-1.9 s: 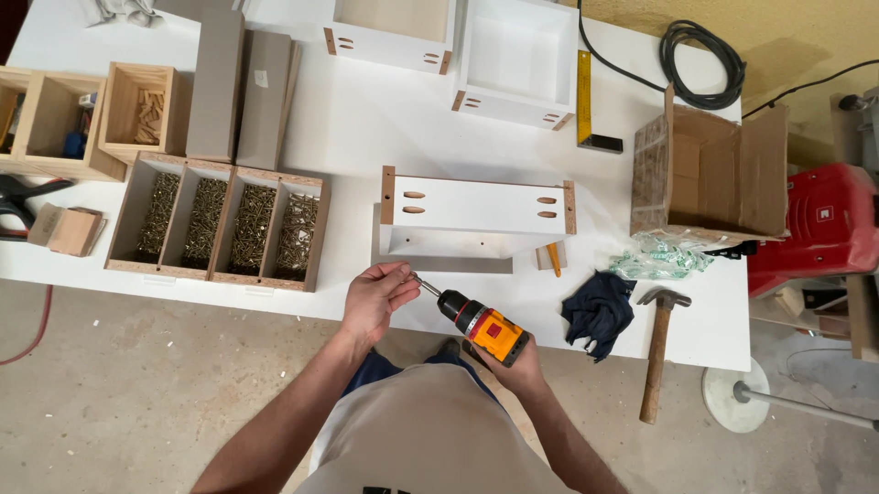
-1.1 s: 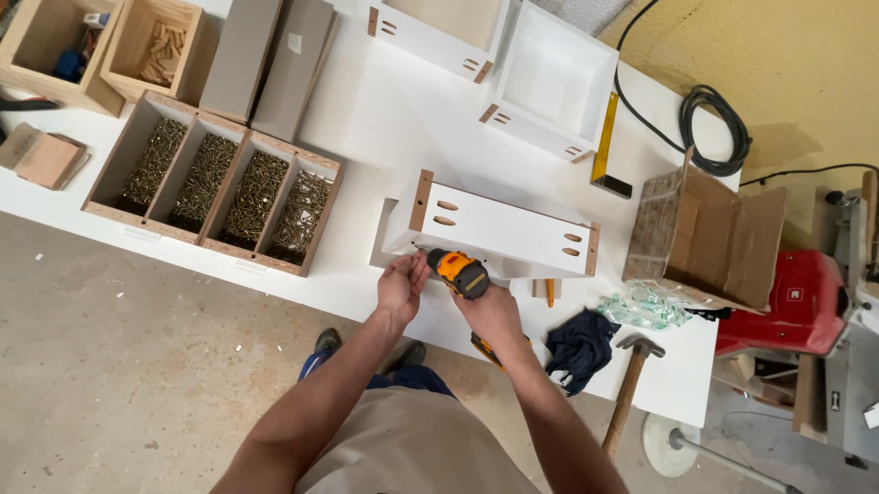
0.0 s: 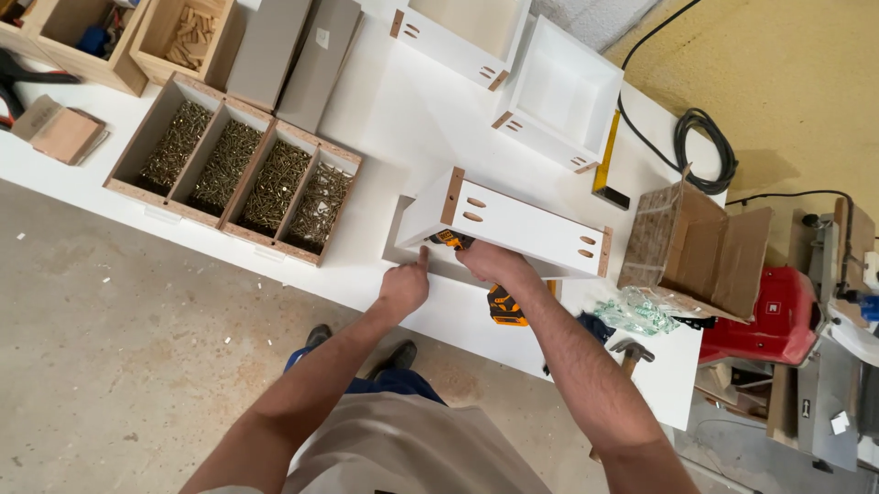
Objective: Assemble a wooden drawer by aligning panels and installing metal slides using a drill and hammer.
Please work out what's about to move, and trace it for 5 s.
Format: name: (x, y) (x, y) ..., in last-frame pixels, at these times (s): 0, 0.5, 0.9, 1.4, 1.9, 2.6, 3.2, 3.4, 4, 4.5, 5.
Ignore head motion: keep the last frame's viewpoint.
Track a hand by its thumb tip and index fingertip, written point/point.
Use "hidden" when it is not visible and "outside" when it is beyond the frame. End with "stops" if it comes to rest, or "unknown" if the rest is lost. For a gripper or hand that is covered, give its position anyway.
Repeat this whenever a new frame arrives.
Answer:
orange and black cordless drill: (464, 250) (461, 247) (464, 247) (498, 291) (506, 368) (504, 370) (503, 355) (493, 299) (463, 251) (454, 245) (452, 244)
left hand: (418, 278)/(420, 249) (416, 278)/(420, 249) (413, 276)/(419, 250) (426, 265)/(431, 261) (467, 281)/(474, 268) (482, 284)/(487, 273) (456, 285)/(454, 278) (422, 293)/(421, 290) (425, 276)/(427, 263) stops
right hand: (457, 253)/(474, 273) (453, 246)/(470, 250) (458, 256)/(479, 248) (484, 309)/(492, 318) (482, 363)/(493, 365) (476, 358)/(481, 355) (479, 353)/(499, 340) (474, 313)/(487, 318) (461, 263)/(473, 261) (451, 248)/(465, 248) (449, 236)/(458, 248)

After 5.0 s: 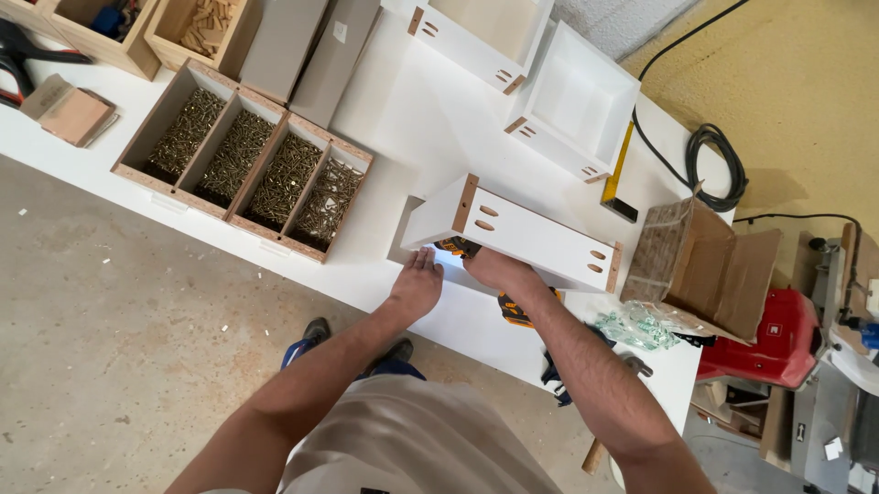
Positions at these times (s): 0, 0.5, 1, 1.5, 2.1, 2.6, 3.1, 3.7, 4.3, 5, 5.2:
orange and black cordless drill: (464, 251) (465, 251) (467, 251) (511, 304) (529, 368) (535, 332) (544, 295) (534, 318) (533, 320) (532, 315) (534, 312)
left hand: (434, 277)/(435, 268) (434, 277)/(436, 268) (433, 276)/(435, 267) (440, 281)/(440, 274) (498, 286)/(489, 288) (501, 273)/(500, 279) (491, 271)/(495, 272) (471, 281)/(476, 276) (470, 284)/(477, 278) (470, 286)/(479, 270) (472, 284)/(482, 268)
right hand: (462, 243)/(469, 255) (470, 248)/(484, 252) (468, 253)/(472, 262) (491, 321)/(498, 331) (506, 369)/(523, 369) (519, 342)/(526, 355) (529, 305)/(532, 322) (525, 296)/(524, 306) stops

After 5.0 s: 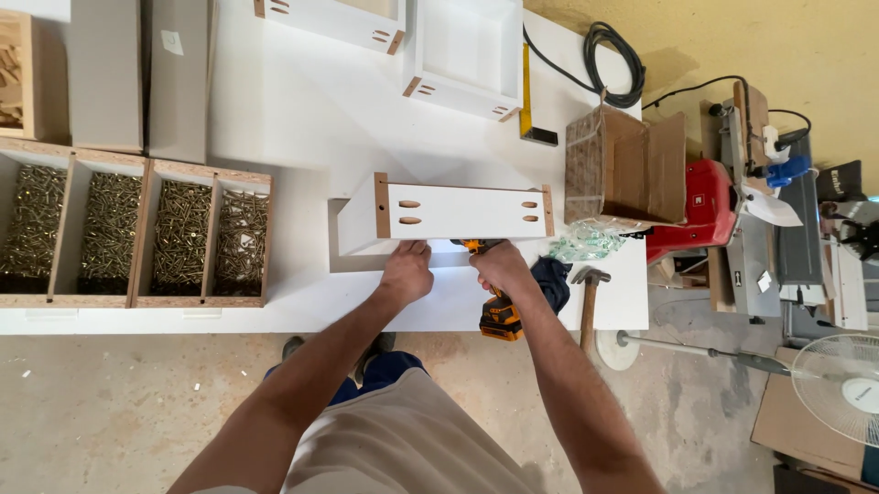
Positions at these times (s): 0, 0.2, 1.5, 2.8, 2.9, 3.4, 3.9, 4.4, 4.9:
orange and black cordless drill: (490, 281) (491, 277) (580, 271) (527, 304) (507, 271) (492, 256) (500, 278) stops
left hand: (424, 267)/(428, 248) (425, 265)/(429, 245) (443, 268)/(447, 240) (429, 264)/(438, 245) (428, 266)/(439, 245) (427, 263)/(440, 241) (426, 266)/(441, 244) (429, 270)/(437, 253) (430, 267)/(441, 246)
right hand: (475, 261)/(479, 272) (476, 263)/(481, 275) (566, 274)/(573, 264) (518, 318)/(528, 323) (503, 296)/(511, 310) (480, 259)/(489, 276) (476, 253)/(482, 267) stops

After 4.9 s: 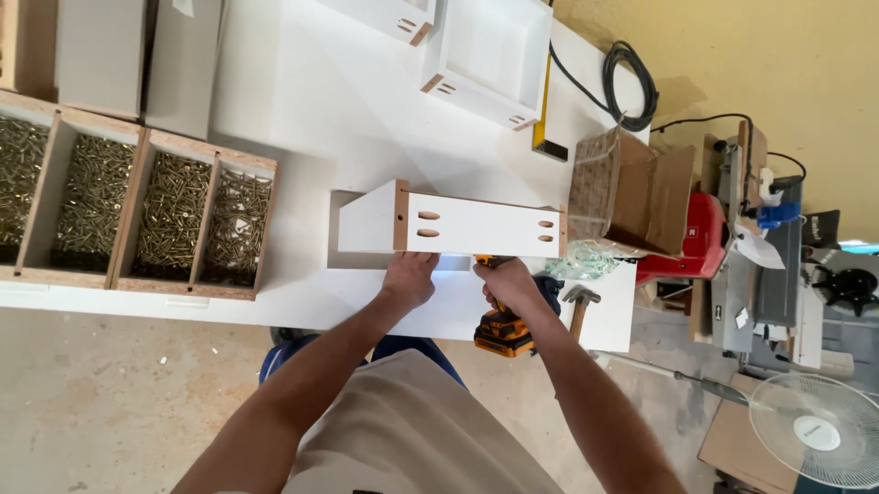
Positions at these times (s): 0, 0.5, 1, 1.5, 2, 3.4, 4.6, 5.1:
orange and black cordless drill: (501, 302) (500, 278) (555, 331) (554, 329) (594, 297) (592, 212) stops
left hand: (425, 277)/(438, 255) (427, 273)/(437, 248) (444, 269)/(444, 243) (397, 262)/(380, 241) (442, 283)/(451, 263) (330, 310)/(320, 324) (353, 208)/(356, 176) (376, 220)/(379, 178)
right hand: (476, 267)/(482, 285) (484, 289)/(493, 316) (536, 343)/(540, 339) (541, 343)/(541, 338) (566, 298)/(572, 301) (455, 292)/(487, 246) (501, 249)/(517, 230) (494, 251)/(510, 232)

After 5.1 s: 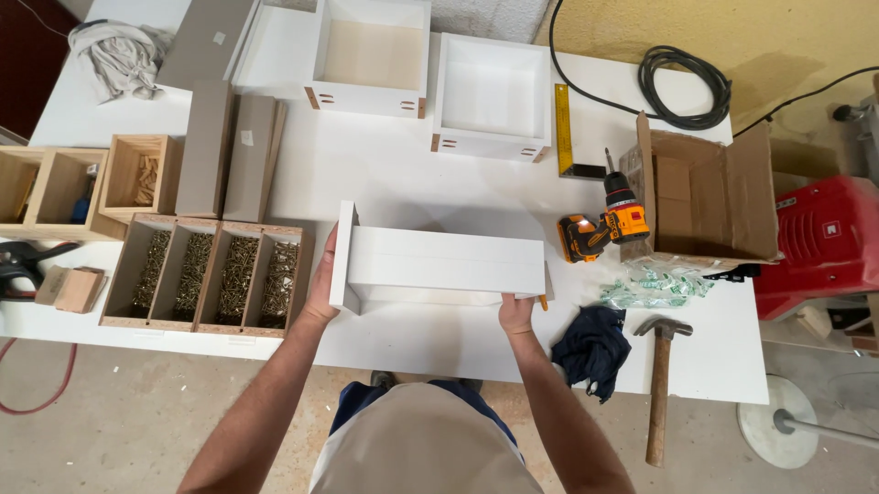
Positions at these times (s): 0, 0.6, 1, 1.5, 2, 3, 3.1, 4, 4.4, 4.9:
black metal drawer slides: hidden hidden hidden (666, 199) (648, 205) (619, 323) (613, 336) (574, 337) (590, 331) (574, 321)
clear plastic sleeve: hidden hidden hidden hidden (648, 205) (617, 323) (612, 336) (574, 337) (589, 331) (576, 318)
left hand: (325, 251)/(342, 220) (541, 431)/(563, 379) (541, 355)/(541, 355) (579, 356)/(573, 361) (572, 356)/(565, 359) (629, 339)/(615, 336) (615, 348)/(602, 344) (578, 348)/(564, 337) (594, 341)/(573, 330) (588, 330)/(562, 314)
right hand: (505, 278)/(518, 256) (581, 378)/(505, 340) (598, 362)/(589, 359) (689, 205)/(682, 220) (643, 216)/(644, 235) (666, 336)/(646, 307) (646, 338)/(636, 305) (607, 335)/(605, 337) (619, 326)/(614, 323) (616, 325)/(621, 312)

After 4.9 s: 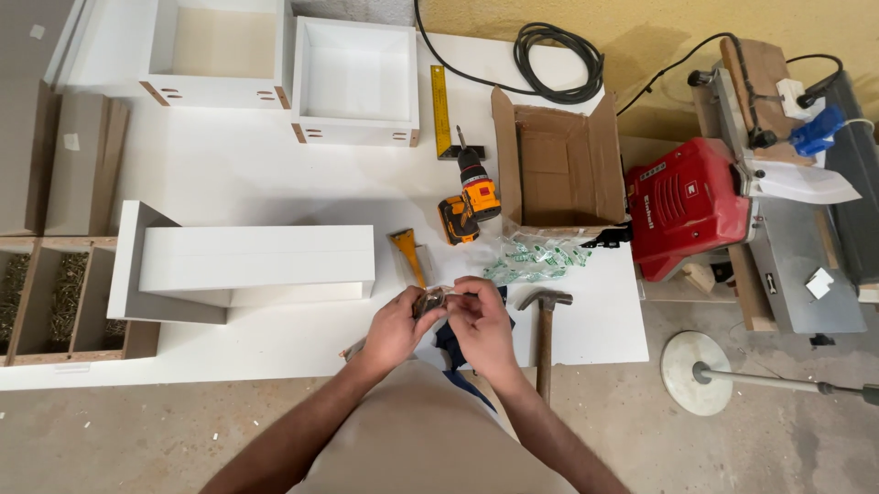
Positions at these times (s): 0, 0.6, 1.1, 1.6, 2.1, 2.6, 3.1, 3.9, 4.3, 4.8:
black metal drawer slides: (423, 306) (397, 320) (396, 327) (432, 307) (434, 313) (467, 252) (484, 273) (470, 314) (475, 323) (515, 318)
clear plastic sleeve: (426, 303) (397, 320) (396, 327) (435, 308) (433, 319) (459, 293) (458, 294) (369, 332) (384, 323) (444, 280)
left hand: (443, 313)/(423, 300) (441, 315)/(422, 298) (444, 323)/(427, 311) (428, 312)/(432, 302) (437, 267)/(451, 285) (450, 242)/(475, 264) (456, 307)/(450, 285) (363, 367)/(366, 352) (380, 359)/(384, 336) (451, 296)/(460, 286)
right hand: (456, 305)/(459, 292) (445, 297)/(448, 293) (455, 303)/(458, 300) (453, 300)/(460, 302) (455, 324)/(465, 314) (424, 336)/(439, 359) (526, 299)/(506, 240) (441, 325)/(456, 302) (433, 330)/(435, 311) (444, 351)/(461, 306)

